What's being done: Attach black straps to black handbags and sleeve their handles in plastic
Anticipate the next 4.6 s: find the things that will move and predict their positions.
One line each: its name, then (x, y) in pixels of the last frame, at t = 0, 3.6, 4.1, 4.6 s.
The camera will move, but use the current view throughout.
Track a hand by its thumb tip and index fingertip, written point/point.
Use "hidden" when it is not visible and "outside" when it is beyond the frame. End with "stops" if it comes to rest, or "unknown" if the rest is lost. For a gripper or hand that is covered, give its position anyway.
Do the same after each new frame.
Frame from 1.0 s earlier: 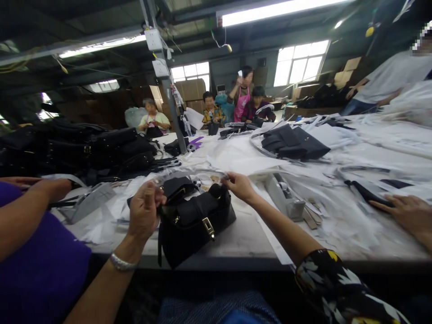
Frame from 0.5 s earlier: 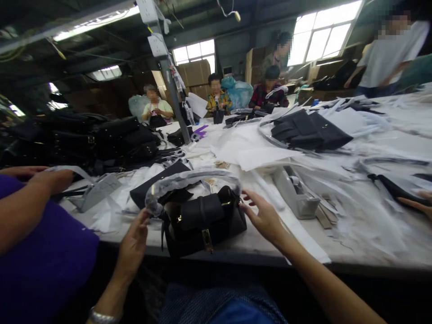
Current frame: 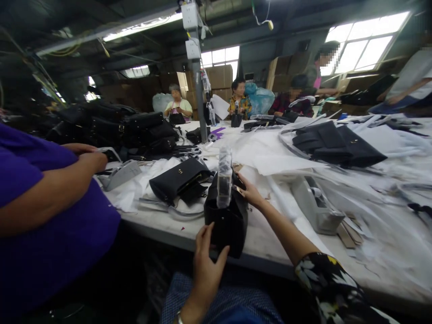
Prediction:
black handbag with plastic-wrapped handle: (227, 216) hidden (236, 208) (236, 208)
small stack of plastic sleeves: hidden (109, 151) (164, 149) (181, 215)
left hand: (221, 245)/(211, 224) (110, 144)/(109, 147) (173, 148)/(175, 153) (195, 204)/(193, 208)

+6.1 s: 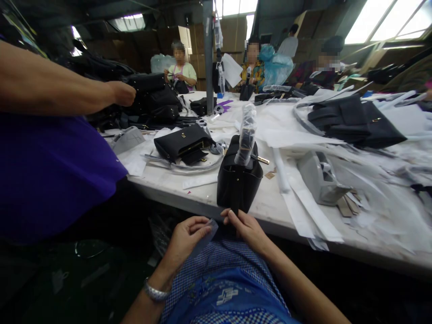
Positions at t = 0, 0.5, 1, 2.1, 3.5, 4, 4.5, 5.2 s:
black handbag with plastic-wrapped handle: (240, 178) (242, 175) (243, 174) (239, 167) (237, 173) (234, 176) stops
translucent plastic strap sleeve: (206, 235) (211, 238) (210, 240) (230, 205) (221, 213) (225, 196) stops
left hand: (212, 227)/(210, 223) (215, 233)/(213, 226) (214, 235)/(212, 227) (230, 182)/(229, 182) (226, 196)/(232, 201) (230, 201)/(229, 202) (234, 204)/(231, 202) (233, 205)/(229, 202)
right hand: (228, 213)/(222, 216) (230, 207)/(224, 207) (227, 205)/(223, 205) (234, 188)/(232, 191) (231, 182)/(235, 199) (313, 169)/(306, 168) (350, 167)/(344, 175) (346, 195)/(344, 200)

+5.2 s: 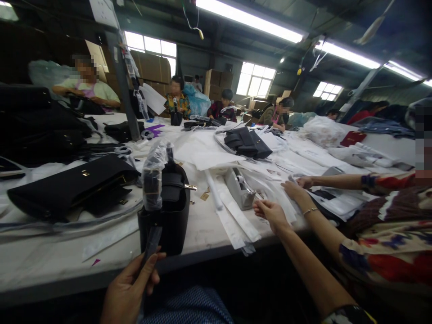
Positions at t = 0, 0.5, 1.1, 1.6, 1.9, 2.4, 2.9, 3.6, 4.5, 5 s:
black handbag with plastic-wrapped handle: (165, 213) (164, 217) (156, 211) (160, 211) (156, 213) (158, 216) (155, 218) (156, 217) (158, 216) (163, 216)
translucent plastic strap sleeve: (151, 248) (153, 248) (150, 253) (155, 254) (150, 253) (153, 258) (149, 259) (152, 255) stops
piece of clear tape: (255, 197) (215, 226) (158, 240) hidden hidden hidden hidden hidden hidden hidden
left hand: (160, 257)/(160, 251) (160, 254)/(163, 244) (154, 258)/(163, 258) (153, 259)/(163, 265) (150, 258)/(160, 268) (153, 261)/(164, 266) (149, 261)/(162, 264) (157, 256)/(165, 267) (154, 259)/(163, 270) (156, 264)/(161, 259)
right hand: (253, 200)/(254, 204) (218, 228)/(217, 231) (159, 242)/(160, 247) (153, 248)/(152, 252) (165, 245)/(167, 241) (154, 245)/(155, 252) (164, 246)/(162, 243) (152, 247)/(155, 258) (152, 249)/(155, 272) (250, 180)/(251, 185)

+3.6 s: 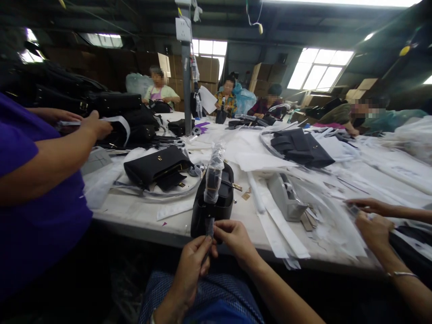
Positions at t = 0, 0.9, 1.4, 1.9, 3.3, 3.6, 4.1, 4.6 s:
left hand: (213, 235)/(216, 246) (211, 237)/(214, 248) (212, 241)/(211, 239) (213, 242)/(210, 240) (206, 239)/(211, 250) stops
right hand: (211, 226)/(210, 236) (210, 228)/(209, 247) (304, 191)/(304, 197) (305, 188)/(303, 190) (210, 225)/(212, 232) (213, 231)/(211, 232) (207, 228)/(206, 232) (209, 228)/(209, 236)

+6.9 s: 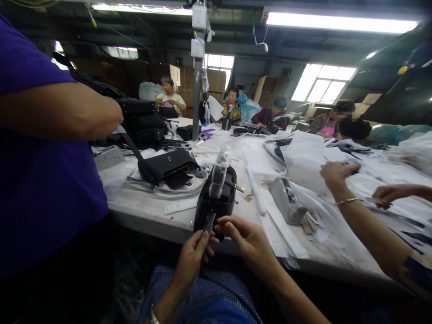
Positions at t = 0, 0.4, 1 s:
left hand: (208, 232)/(214, 236) (209, 234)/(209, 227) (202, 300)/(198, 288)

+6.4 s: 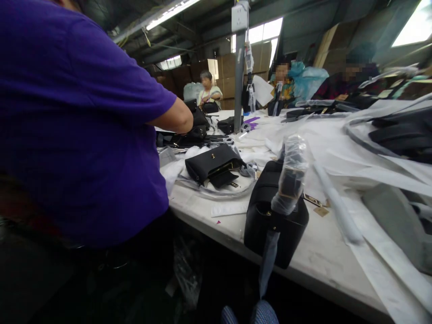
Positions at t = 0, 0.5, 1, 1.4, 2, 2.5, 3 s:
black handbag with plastic-wrapped handle: (277, 216) (278, 213) (295, 199) (303, 221) (297, 217) (292, 216) (296, 211)
translucent plastic strap sleeve: (268, 263) (271, 250) hidden hidden hidden hidden hidden
translucent plastic strap sleeve: hidden hidden hidden hidden hidden (241, 199) (260, 297)

